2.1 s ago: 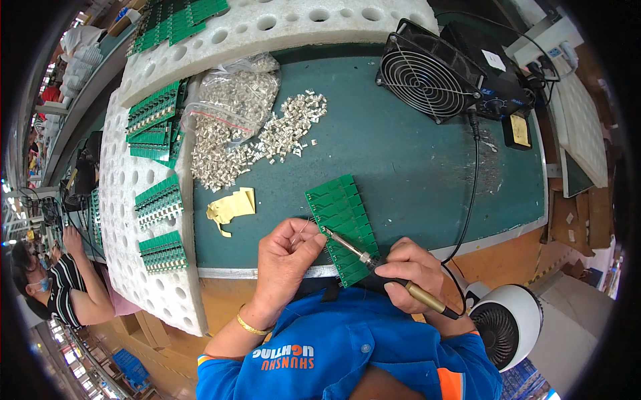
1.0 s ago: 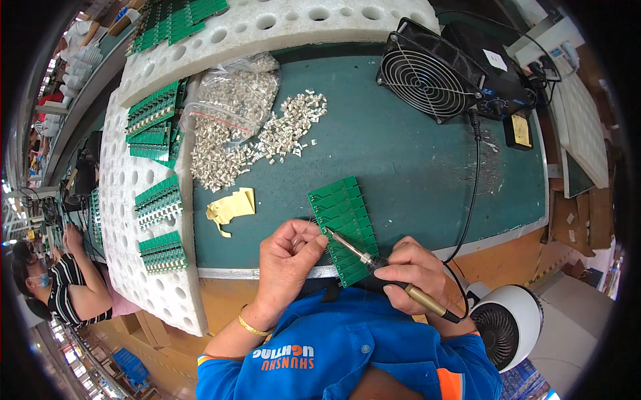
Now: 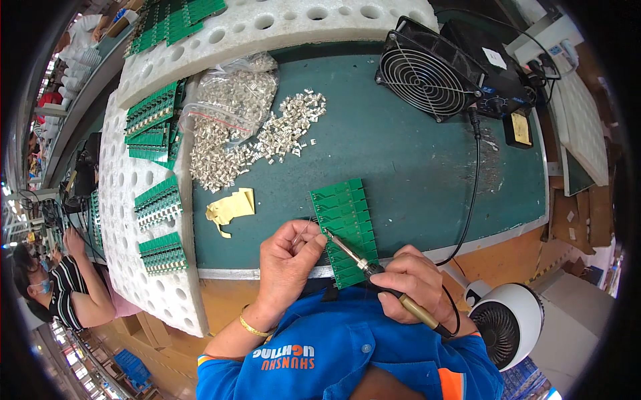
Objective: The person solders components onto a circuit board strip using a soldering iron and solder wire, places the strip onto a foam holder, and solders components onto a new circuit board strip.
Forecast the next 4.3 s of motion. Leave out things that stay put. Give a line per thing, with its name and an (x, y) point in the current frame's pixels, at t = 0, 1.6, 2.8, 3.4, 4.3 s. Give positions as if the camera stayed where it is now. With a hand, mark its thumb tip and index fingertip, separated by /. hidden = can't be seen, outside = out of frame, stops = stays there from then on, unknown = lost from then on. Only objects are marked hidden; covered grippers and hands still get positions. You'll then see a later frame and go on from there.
soldering iron: (389, 283) (549, 170) (394, 274) (399, 277) (393, 285)
solder wire: (304, 243) (292, 233) (292, 241) (292, 241) (287, 242)
green circuit board strip: (346, 231) (338, 219) (337, 225) stops
left hand: (323, 236)/(322, 231) (316, 235)/(309, 213) (318, 243)/(311, 216) (318, 243)/(312, 217) (306, 244)/(307, 212)
right hand: (377, 292)/(374, 277) (542, 146)/(555, 135) (385, 285)/(382, 268) (388, 290)/(388, 274) (384, 297)/(385, 277)

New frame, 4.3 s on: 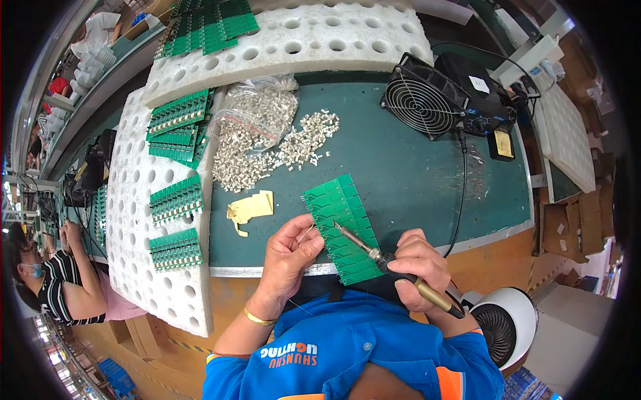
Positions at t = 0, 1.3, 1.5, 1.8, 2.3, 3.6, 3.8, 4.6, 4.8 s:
soldering iron: (399, 271) (396, 271) (397, 270) (395, 271) (412, 265) (397, 248) (407, 242) (397, 239) (398, 243)
solder wire: (301, 240) (306, 242) (307, 242) (306, 242) (304, 242) (301, 240) (266, 217) (274, 223) (274, 223)
green circuit board strip: (344, 228) (351, 234) (352, 234) (351, 235) (349, 234) (349, 232) (319, 200) (242, 22) (249, 20)
left hand: (320, 241)/(320, 214) (326, 244)/(326, 219) (327, 243)/(327, 219) (329, 243)/(328, 218) (325, 241)/(325, 217) (321, 238)/(323, 214) (286, 209)/(283, 190) (223, 20)/(223, 18) (222, 20)/(224, 19)
right hand: (391, 283)/(392, 263) (387, 279)/(386, 264) (388, 279)/(386, 266) (386, 278)/(383, 266) (407, 275)/(409, 258) (378, 250)/(385, 245) (390, 246)/(397, 243) (381, 242)/(390, 237) (379, 247)/(388, 241)

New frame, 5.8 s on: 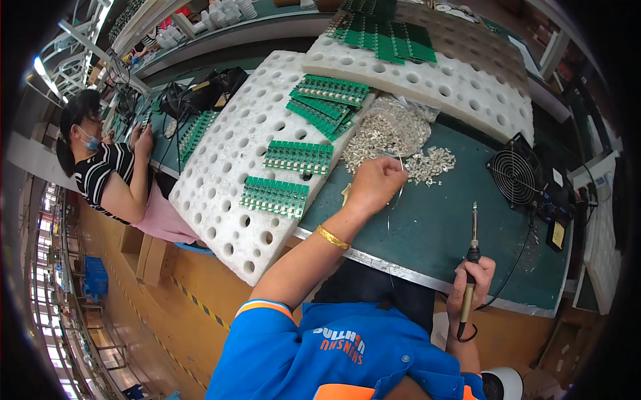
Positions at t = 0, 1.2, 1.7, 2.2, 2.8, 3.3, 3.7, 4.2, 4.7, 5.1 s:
soldering iron: (472, 270) (474, 270) (474, 270) (474, 267) (475, 270) (473, 272) (473, 284) (481, 296) stops
solder wire: (398, 190) (255, 247) (238, 231) (238, 227) (236, 221) (237, 225) (289, 216) (357, 236) (400, 248) (390, 253)
green circuit board strip: (274, 197) (274, 197) (274, 197) (276, 196) (272, 196) (278, 188) (365, 184) (476, 209) (465, 232) (452, 231)
left hand: (404, 176)/(399, 171) (240, 192)/(238, 196) (246, 186)/(244, 189) (253, 180)/(249, 181) (239, 175)/(236, 180) (233, 163)/(232, 168) (304, 154)/(300, 157) (453, 202)/(452, 201) (453, 266)/(465, 263) (444, 277)/(454, 272)
right hand: (458, 271)/(467, 264) (464, 273)/(469, 265) (465, 274)/(471, 266) (464, 273)/(469, 265) (465, 273)/(470, 267) (460, 272)/(468, 266) (458, 284)/(470, 281) (464, 293)/(479, 292) stops

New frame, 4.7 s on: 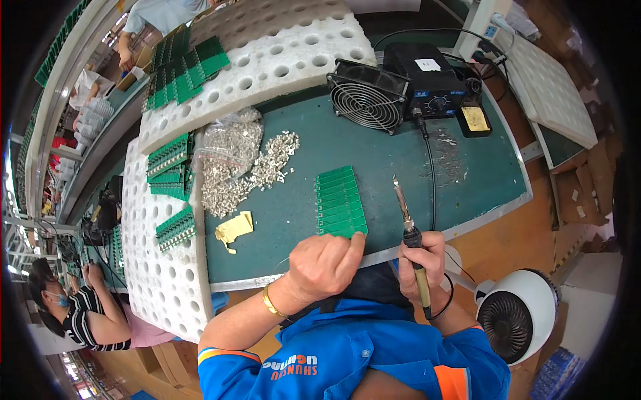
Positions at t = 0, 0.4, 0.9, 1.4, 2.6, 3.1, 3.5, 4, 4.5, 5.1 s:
soldering iron: (415, 248) (409, 247) (406, 247) (392, 252) (385, 211) (380, 199) (372, 197) stops
solder wire: (283, 261) (294, 262) (296, 261) (315, 265) (283, 227) (283, 199) (287, 198) stops
left hand: (350, 244)/(358, 235) (361, 251)/(366, 242) (362, 252)/(361, 251) (342, 263)/(342, 231) (281, 237)/(278, 237) (280, 205)/(277, 201) (282, 204)/(280, 200) stops
right hand: (394, 258)/(404, 250) (391, 256)/(399, 247) (388, 257)/(395, 248) (374, 275)/(379, 254) (364, 224)/(371, 212) (361, 203)/(364, 191) (355, 194)/(356, 184) (353, 195)/(353, 186) stops

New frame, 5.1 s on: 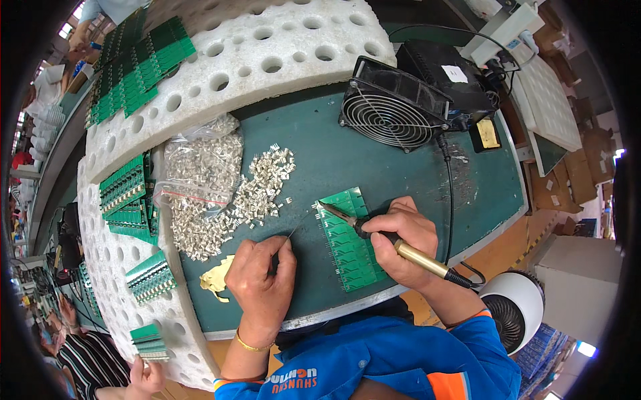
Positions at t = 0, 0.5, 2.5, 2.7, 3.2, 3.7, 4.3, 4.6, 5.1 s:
soldering iron: (392, 241) (392, 245) (386, 265) (388, 259) (385, 250) (392, 252) (390, 259) stops
right hand: (370, 235)/(370, 228) (370, 239)/(370, 232) (363, 262)/(369, 245) (368, 257)/(372, 241) (362, 250)/(367, 235) (372, 251)/(377, 237) (370, 257)/(373, 245) stops

